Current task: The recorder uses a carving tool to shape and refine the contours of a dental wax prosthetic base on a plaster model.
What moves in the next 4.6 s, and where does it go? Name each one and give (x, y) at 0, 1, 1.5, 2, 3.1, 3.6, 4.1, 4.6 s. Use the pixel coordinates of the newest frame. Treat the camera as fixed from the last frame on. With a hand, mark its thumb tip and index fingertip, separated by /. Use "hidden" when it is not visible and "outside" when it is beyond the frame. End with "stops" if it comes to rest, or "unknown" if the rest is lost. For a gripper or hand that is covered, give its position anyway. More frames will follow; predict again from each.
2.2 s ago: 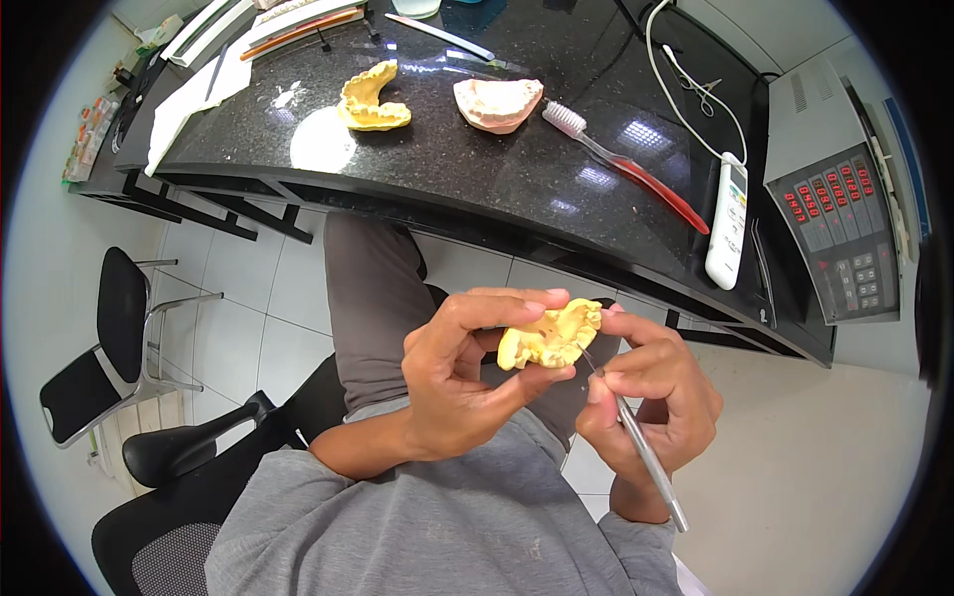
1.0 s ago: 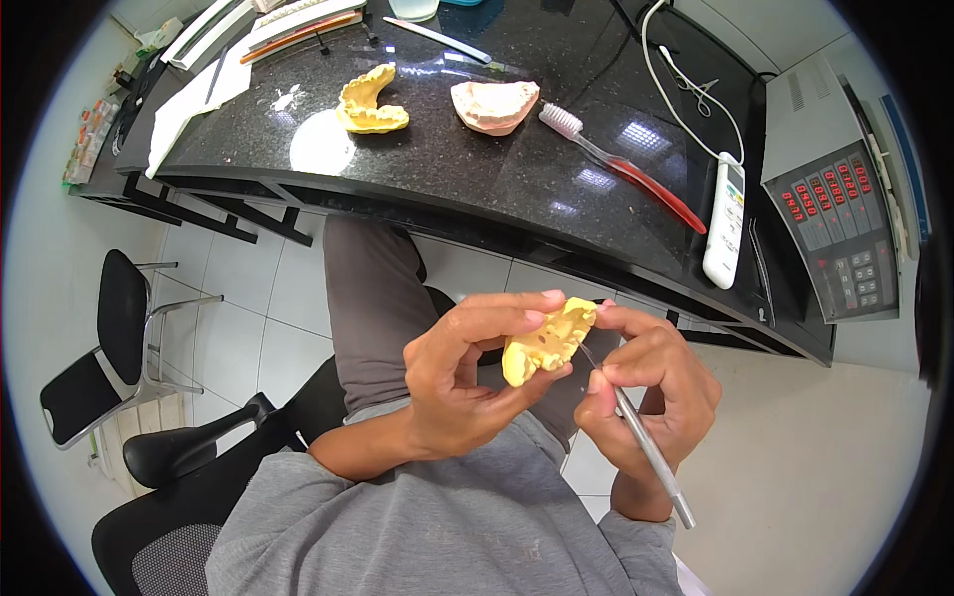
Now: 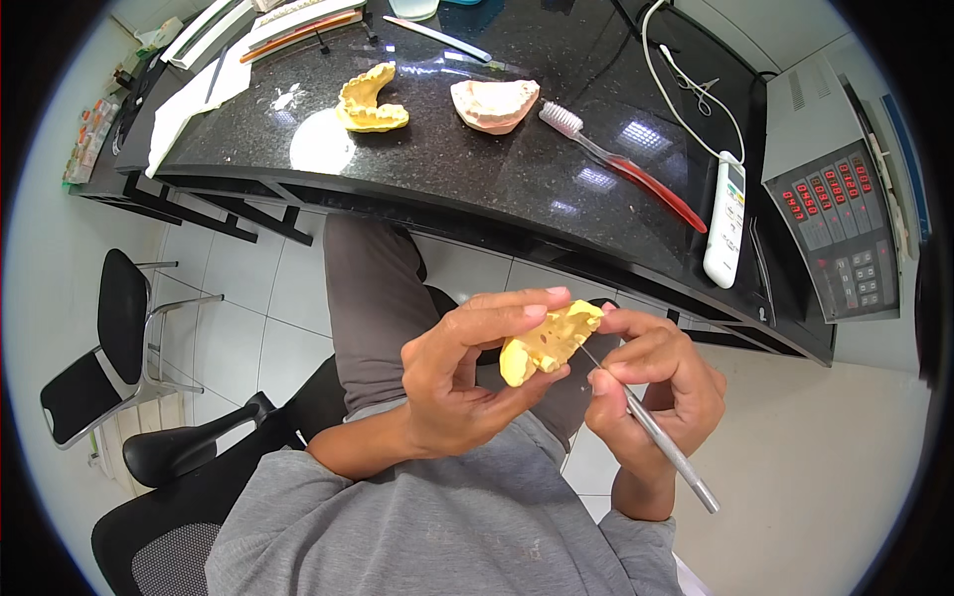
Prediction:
yellow dental plaster model with full palate: (550, 343) (554, 336) (551, 337) (553, 331) (455, 251) (454, 273) (452, 290) (441, 248)
metal carving tool: (656, 432) (661, 425) (659, 424) (650, 423) (613, 106) stops
red-handled toothbrush: (623, 164) (623, 164) (623, 164) (623, 164) (627, 163) (535, 311) (508, 311) (577, 343)
left hand: (562, 373)/(541, 306) (566, 367)/(548, 303) (562, 368)/(544, 304) (561, 359)/(540, 299) (479, 281)/(436, 228) (455, 292)/(444, 254) (448, 299)/(439, 265) (461, 276)/(434, 246)
right hand: (585, 373)/(614, 375) (594, 369)/(618, 368) (593, 366)/(616, 366) (595, 363)/(614, 363) (635, 156)/(641, 136) (537, 325)/(532, 304) (520, 329)/(511, 304) (588, 346)/(581, 325)

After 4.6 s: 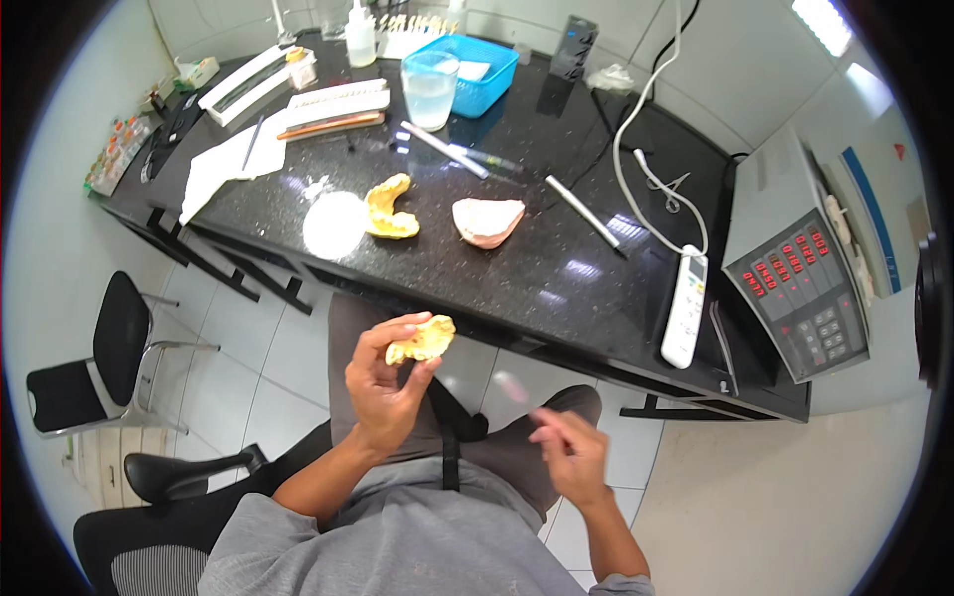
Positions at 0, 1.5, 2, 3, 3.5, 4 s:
yellow dental plaster model with full palate: (422, 340) (535, 279) (543, 276) (537, 275) (538, 274) hidden
red-handled toothbrush: (540, 420) (585, 259) stops
left hand: (438, 364)/(416, 338) (542, 296)/(536, 276) (546, 289)/(550, 271) stops
right hand: (547, 422)/(541, 404) (678, 349)/(684, 332) (877, 305)/(874, 279) (855, 258)/(857, 266) (865, 249)/(865, 255) (854, 255)/(855, 262)

